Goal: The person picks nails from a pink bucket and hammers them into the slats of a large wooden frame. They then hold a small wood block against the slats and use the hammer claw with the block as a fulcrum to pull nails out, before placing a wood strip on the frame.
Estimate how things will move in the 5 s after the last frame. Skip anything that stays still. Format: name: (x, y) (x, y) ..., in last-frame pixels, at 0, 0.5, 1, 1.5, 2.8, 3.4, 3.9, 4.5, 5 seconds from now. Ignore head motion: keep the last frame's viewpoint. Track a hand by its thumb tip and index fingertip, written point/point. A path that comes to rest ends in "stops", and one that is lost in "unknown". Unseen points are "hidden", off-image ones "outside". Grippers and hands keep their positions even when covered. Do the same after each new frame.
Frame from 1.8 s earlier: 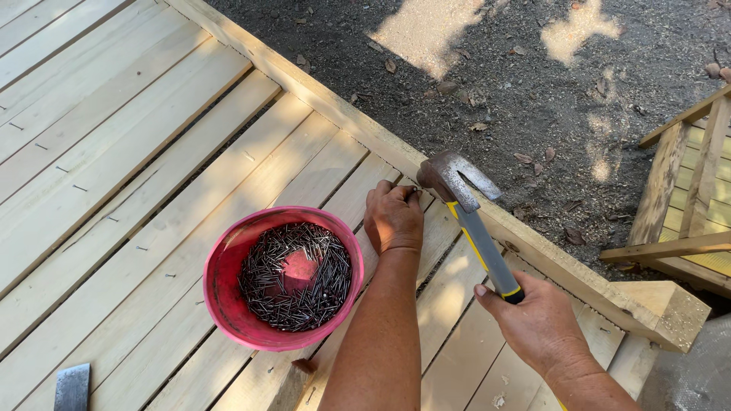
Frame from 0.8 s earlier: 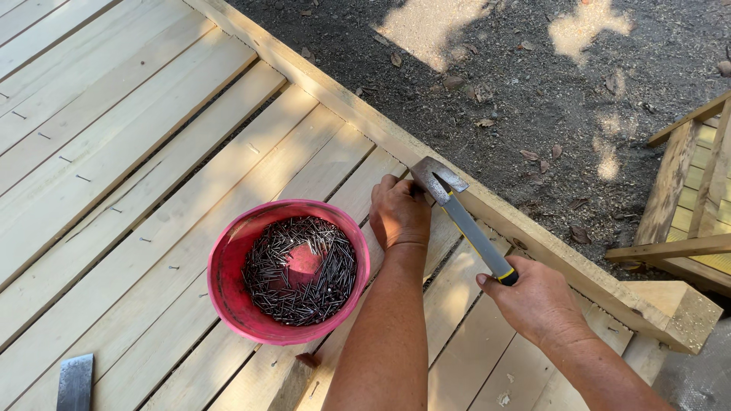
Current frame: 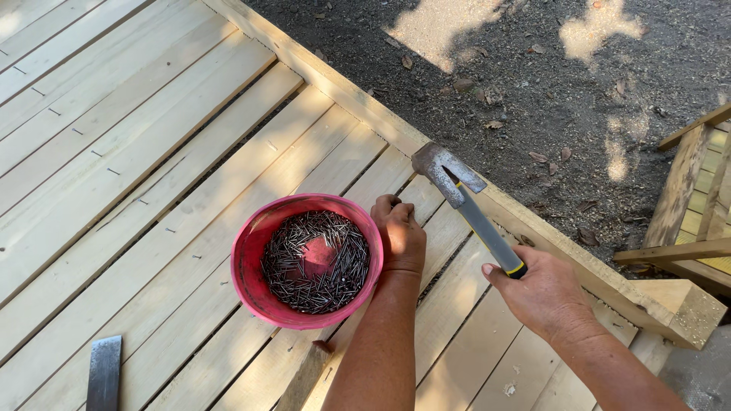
claw hammer with grey and yellow handle: (487, 234) (480, 237) (470, 270) (476, 275) (467, 313) (445, 385) outside outside outside
wedge-shaped wood block: (304, 379) (304, 379) (304, 379) hidden (334, 356) (259, 407) outside outside outside
left hand: (410, 212)/(412, 210) (413, 215)/(415, 211) (411, 219)/(418, 212) (369, 256)/(355, 241) (355, 368)/(319, 317) outside outside outside outside
right hand: (485, 270)/(498, 261) (481, 272)/(494, 267) (458, 291)/(472, 300) (458, 292)/(472, 299) (445, 337)/(468, 354) outside outside outside outside

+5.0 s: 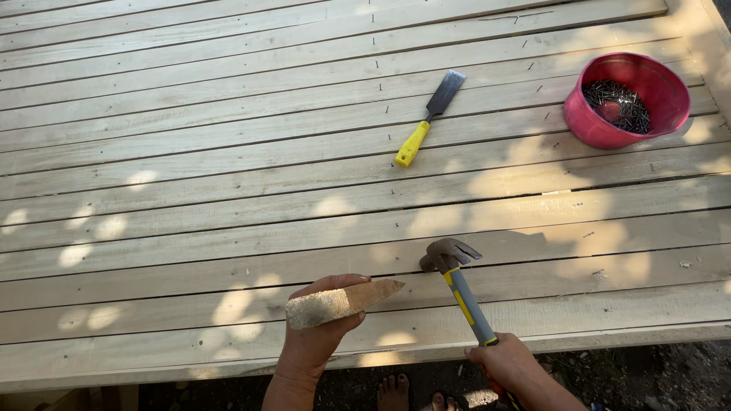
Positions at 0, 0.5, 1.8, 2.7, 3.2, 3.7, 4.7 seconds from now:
claw hammer with grey and yellow handle: (475, 317) (475, 318) hidden (503, 378) (493, 383) (503, 371) (469, 328)
wedge-shaped wood block: (340, 303) (341, 294) (370, 302) (375, 305) (372, 306) (384, 297) (384, 286)
left hand: (366, 315)/(366, 282) (363, 316)/(364, 284) (394, 317)/(392, 290) (402, 308)/(399, 286) (402, 314)/(396, 292) (400, 313)/(394, 289) (397, 305)/(389, 279)

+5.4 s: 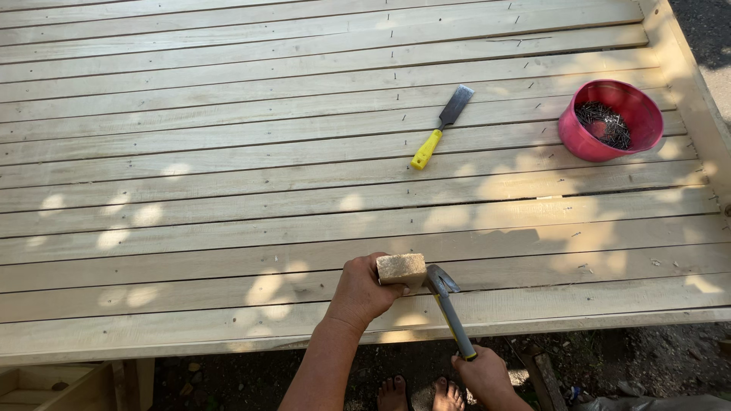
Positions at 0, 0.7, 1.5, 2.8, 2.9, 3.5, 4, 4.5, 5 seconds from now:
claw hammer with grey and yellow handle: (457, 329) (478, 320) (477, 314) (479, 299) (476, 298) (474, 295) (465, 273) (476, 276) (475, 290)
wedge-shaped wood block: (402, 272) (406, 267) (372, 250) (410, 238) (408, 238) (405, 242) (401, 241) stops
left hand: (409, 289)/(402, 267) (411, 287)/(404, 265) (388, 272)/(378, 246) (418, 253)/(405, 239) (417, 253)/(404, 240) (411, 258)/(400, 240) (409, 256)/(399, 241) (405, 255)/(397, 237) (407, 252)/(400, 233)
right hand: (451, 349)/(461, 352) (470, 338)/(479, 338) (478, 341)/(487, 338) (468, 321)/(482, 325) (467, 318)/(482, 317) (465, 316)/(480, 317) (460, 296)/(472, 295) (463, 293)/(475, 298) (463, 301)/(472, 296)

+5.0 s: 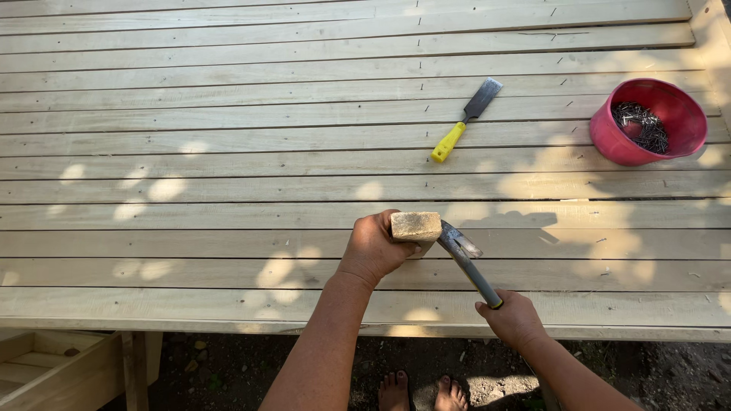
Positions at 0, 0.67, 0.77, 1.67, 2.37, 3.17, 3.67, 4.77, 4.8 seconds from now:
claw hammer with grey and yellow handle: (487, 291) (485, 287) (494, 288) (491, 253) (485, 265) (491, 278) (488, 265) (484, 253) (480, 261)
wedge-shaped wood block: (416, 229) (406, 235) (396, 221) (404, 201) (403, 204) (406, 199) stops
left hand: (421, 247)/(414, 227) (414, 252)/(407, 229) (408, 242)/(401, 218) (409, 219)/(403, 197) stops
right hand: (474, 301)/(484, 298) (481, 309)/(495, 312) (483, 311)/(501, 317) (461, 267)/(476, 285) (463, 285)/(476, 294) (477, 293)/(489, 299) (465, 275)/(477, 287) (465, 266)/(477, 274) (465, 272)/(477, 279)

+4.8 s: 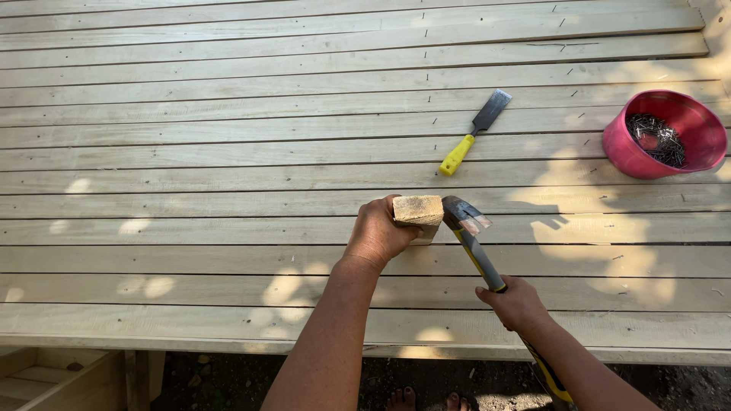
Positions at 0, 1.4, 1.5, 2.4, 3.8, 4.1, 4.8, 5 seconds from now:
claw hammer with grey and yellow handle: (490, 275) (487, 275) (494, 272) (493, 278) (503, 260) (517, 234) (483, 256) (488, 246)
wedge-shaped wood block: (418, 213) (418, 218) (418, 219) (405, 197) (414, 196) (411, 195) (422, 191) (421, 191)
left hand: (420, 232)/(413, 212) (421, 236)/(414, 215) (421, 235)/(415, 214) (413, 213)/(406, 195) (420, 213)/(411, 195) (415, 211)/(408, 193) (426, 208)/(417, 191) (425, 208)/(416, 192)
right hand: (474, 287)/(487, 293) (478, 294)/(491, 299) (477, 289)/(488, 292) (481, 293)/(500, 307) (484, 274)/(501, 286) (490, 250)/(502, 265) (470, 263)/(482, 275) (470, 259)/(481, 272)

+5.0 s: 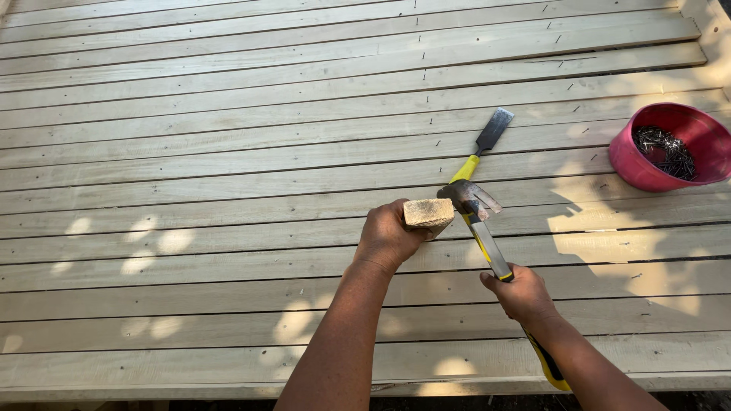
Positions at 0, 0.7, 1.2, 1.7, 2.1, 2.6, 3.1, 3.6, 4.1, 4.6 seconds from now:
claw hammer with grey and yellow handle: (499, 265) (488, 267) (495, 264) (502, 273) (501, 278) (513, 225) (518, 237) (510, 240) (491, 242) (516, 239)
wedge-shaped wood block: (428, 215) (427, 213) (428, 211) (422, 205) (412, 202) (423, 189) (418, 193) (419, 194) (423, 192) (417, 194)
left hand: (434, 231)/(424, 215) (432, 231)/(424, 213) (430, 229)/(421, 213) (429, 230)/(419, 204) (422, 220)/(415, 197) (428, 208)/(419, 190) (421, 210)/(415, 189) stops
right hand: (481, 279)/(493, 291) (483, 287)/(495, 293) (486, 282)/(502, 292) (497, 294)/(510, 301) (494, 298)/(515, 307) (495, 247)/(515, 259) (497, 260)/(519, 269) (494, 260)/(518, 270) (476, 252)/(493, 258) (499, 253)/(516, 264)

